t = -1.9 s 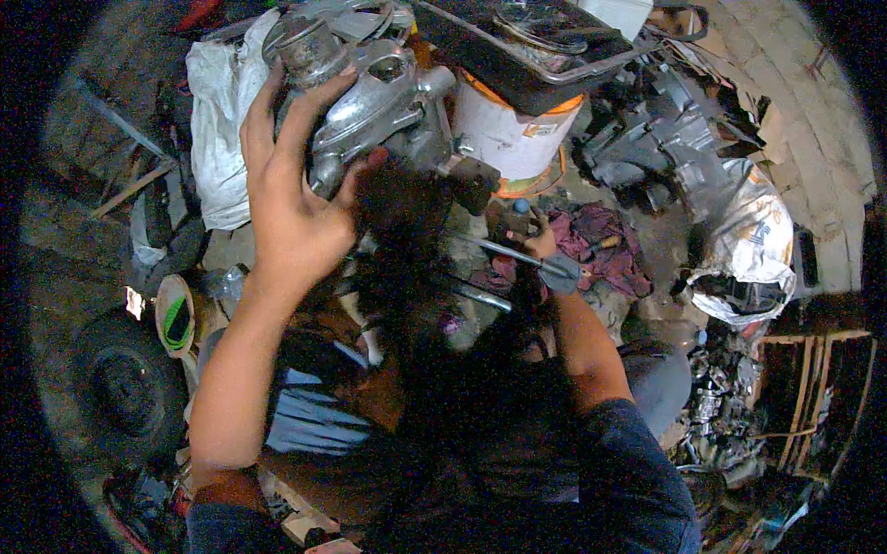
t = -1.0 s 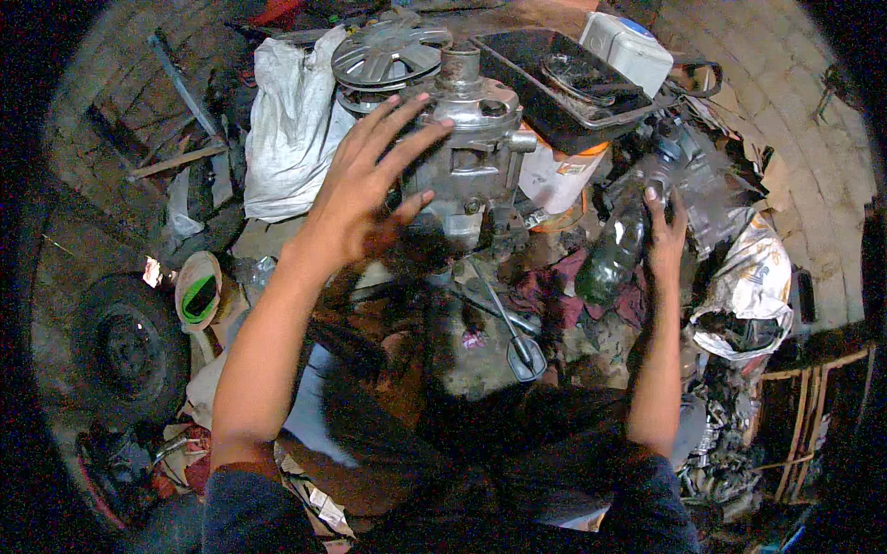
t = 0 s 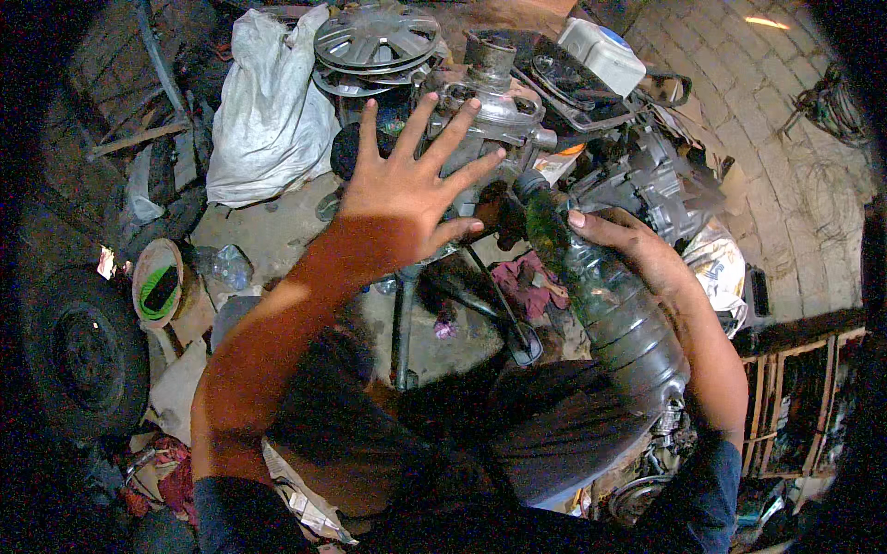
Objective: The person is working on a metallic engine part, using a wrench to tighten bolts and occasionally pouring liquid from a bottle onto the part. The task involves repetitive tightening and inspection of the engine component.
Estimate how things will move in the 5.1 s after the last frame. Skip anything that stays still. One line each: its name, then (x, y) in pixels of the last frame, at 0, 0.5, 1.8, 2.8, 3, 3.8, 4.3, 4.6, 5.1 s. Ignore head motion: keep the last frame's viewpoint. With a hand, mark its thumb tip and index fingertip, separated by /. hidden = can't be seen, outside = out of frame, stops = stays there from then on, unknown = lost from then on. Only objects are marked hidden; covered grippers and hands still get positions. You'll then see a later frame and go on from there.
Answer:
clear plastic bottle with greenish liquid: (607, 296) (621, 292) (630, 297) (581, 219) (546, 225) (532, 237) (524, 243) hidden hidden
small metal wrench: hidden hidden hidden hidden hidden hidden (559, 243) (586, 198) (529, 178)
left hand: (467, 219)/(502, 154) (478, 234)/(508, 154) (484, 206)/(498, 159) (477, 166)/(471, 85) (485, 136)/(475, 74) (487, 119)/(490, 88) (481, 108)/(491, 81) (482, 72)/(488, 56) (508, 85)/(503, 43)
right hand: (571, 214)/(561, 229) (595, 209)/(578, 226) (607, 222)/(584, 235) (586, 196)/(610, 185) (542, 218)/(559, 206) (518, 254)/(530, 238) (547, 244)/(560, 236) (585, 187)/(587, 172) (536, 193)/(537, 182)

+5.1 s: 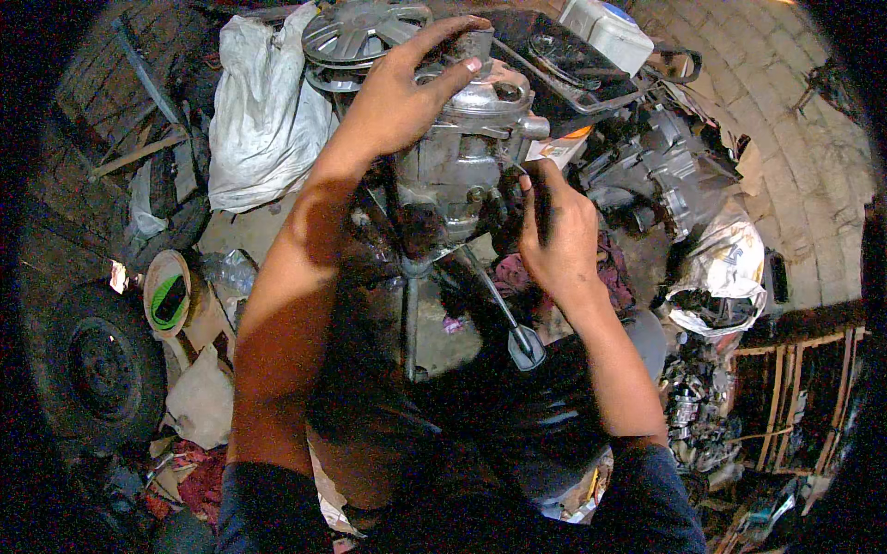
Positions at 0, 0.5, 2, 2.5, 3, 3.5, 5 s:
small metal wrench: (520, 170) hidden (475, 171) (516, 159) (547, 163) (489, 246) (525, 233)
left hand: (483, 70)/(475, 24) (479, 66)/(478, 26) (470, 63)/(471, 25) (457, 49)/(463, 22) (455, 57)/(462, 24) (483, 66)/(479, 14) (484, 66)/(474, 19)
right hand: (529, 188)/(529, 174) (521, 204)/(521, 180) (492, 185)/(497, 179) (522, 168)/(526, 173) (553, 170)/(560, 168) (488, 261)/(488, 264) (516, 247)/(522, 241)

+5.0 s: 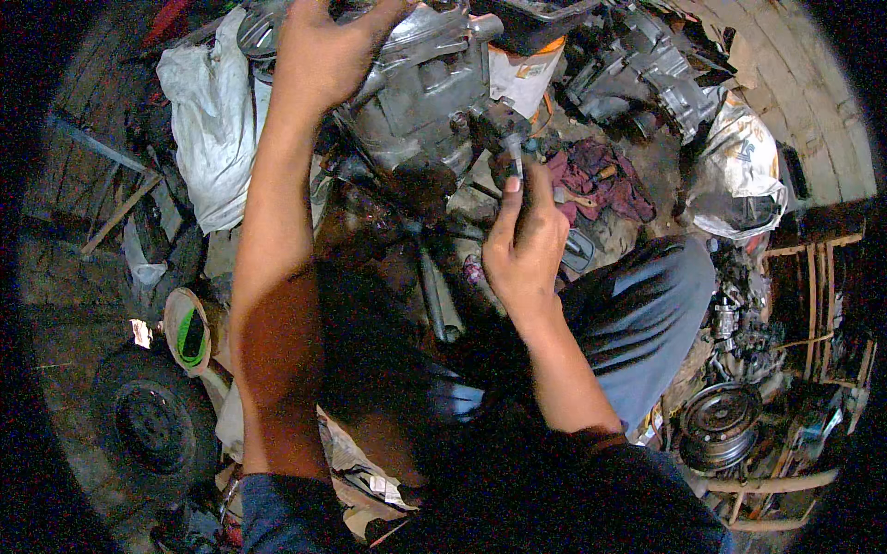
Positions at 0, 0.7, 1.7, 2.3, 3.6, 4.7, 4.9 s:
small metal wrench: (517, 163) (478, 133) hidden (450, 142) (432, 133) (444, 124) (442, 139)
right hand: (511, 181)/(516, 173) (485, 144)/(493, 136) (476, 189)/(475, 183) (451, 160)/(445, 161) (436, 138)/(426, 159) (444, 130)/(431, 160) (445, 142)/(431, 166)

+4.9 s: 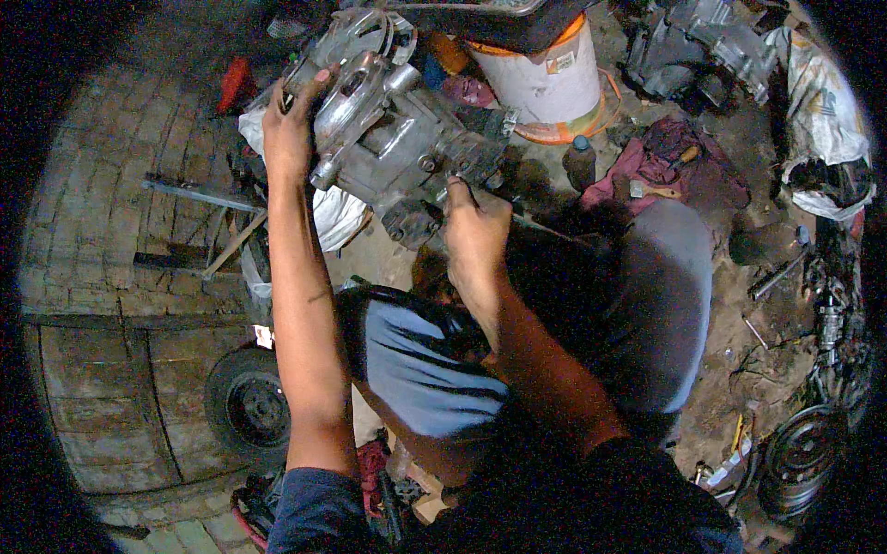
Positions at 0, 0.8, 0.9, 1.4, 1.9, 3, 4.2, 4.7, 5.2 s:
small metal wrench: (452, 172) (471, 176) (460, 168) (454, 161) (467, 164) (468, 181) (485, 160) (466, 169) (466, 154)
left hand: (323, 75)/(311, 74) (328, 74)/(320, 65) (335, 65)/(321, 59) (336, 68)/(321, 65) (337, 71)/(325, 66) (336, 71)/(325, 73) (297, 81)/(313, 71) (304, 92)/(309, 76) (304, 85)/(317, 71)
right hand: (455, 173)/(446, 198) (477, 193)/(481, 190) (471, 187)/(475, 184) (458, 175)/(474, 176) (470, 187)/(482, 191) (476, 194)/(485, 193) (491, 167)/(491, 136) (481, 210)/(469, 178) (475, 173)/(478, 169)

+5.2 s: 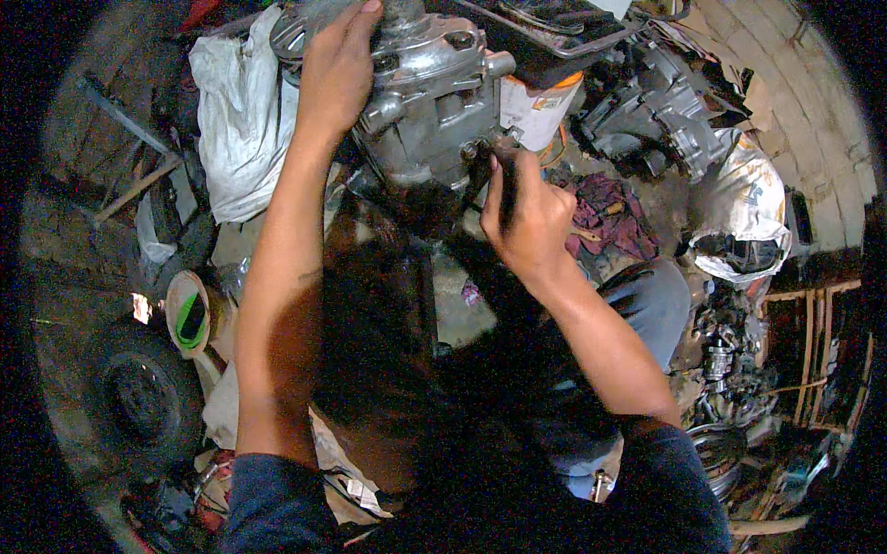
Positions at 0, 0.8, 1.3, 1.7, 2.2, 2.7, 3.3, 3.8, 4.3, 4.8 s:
small metal wrench: (492, 155) (493, 151) (487, 173) (477, 168) (475, 162) (474, 172) (531, 100) (513, 115) (492, 135) (501, 134)
left hand: (351, 14)/(358, 9) (264, 10)/outside (275, 9)/outside (275, 15)/outside (275, 14)/outside (282, 13)/outside (406, 39)/(379, 2) (387, 68)/(376, 48) (358, 62)/(351, 56) (356, 63)/(352, 54)
right hand: (491, 176)/(501, 174) (487, 183)/(501, 178) (484, 202)/(499, 189) (477, 201)/(492, 184) (477, 190)/(490, 189) (474, 200)/(484, 196) (548, 105)/(551, 75) (531, 126)/(520, 112) (508, 127)/(511, 119) (519, 142)/(516, 127)

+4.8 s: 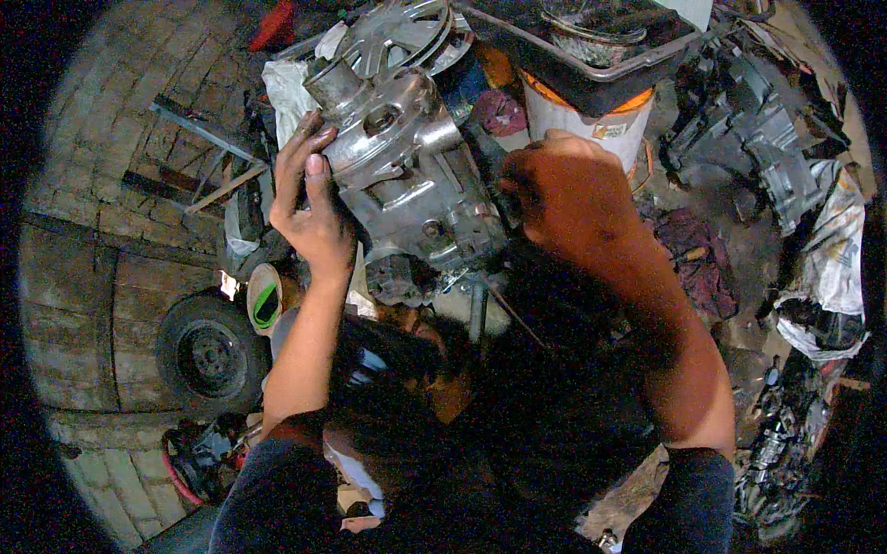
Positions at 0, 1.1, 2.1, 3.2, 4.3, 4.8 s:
small metal wrench: (496, 193) (451, 210) (475, 222) (490, 261) (478, 238) (478, 233)
left hand: (316, 152)/(324, 133) (314, 153)/(326, 128) (348, 145)/(351, 124) (355, 148)/(352, 121) (348, 154)/(345, 122) (348, 148)/(349, 120)
right hand: (517, 202)/(517, 183) (493, 244)/(460, 206) (490, 237)/(502, 229) (487, 267)/(494, 260) (484, 265)/(484, 244) (493, 278)/(477, 238)

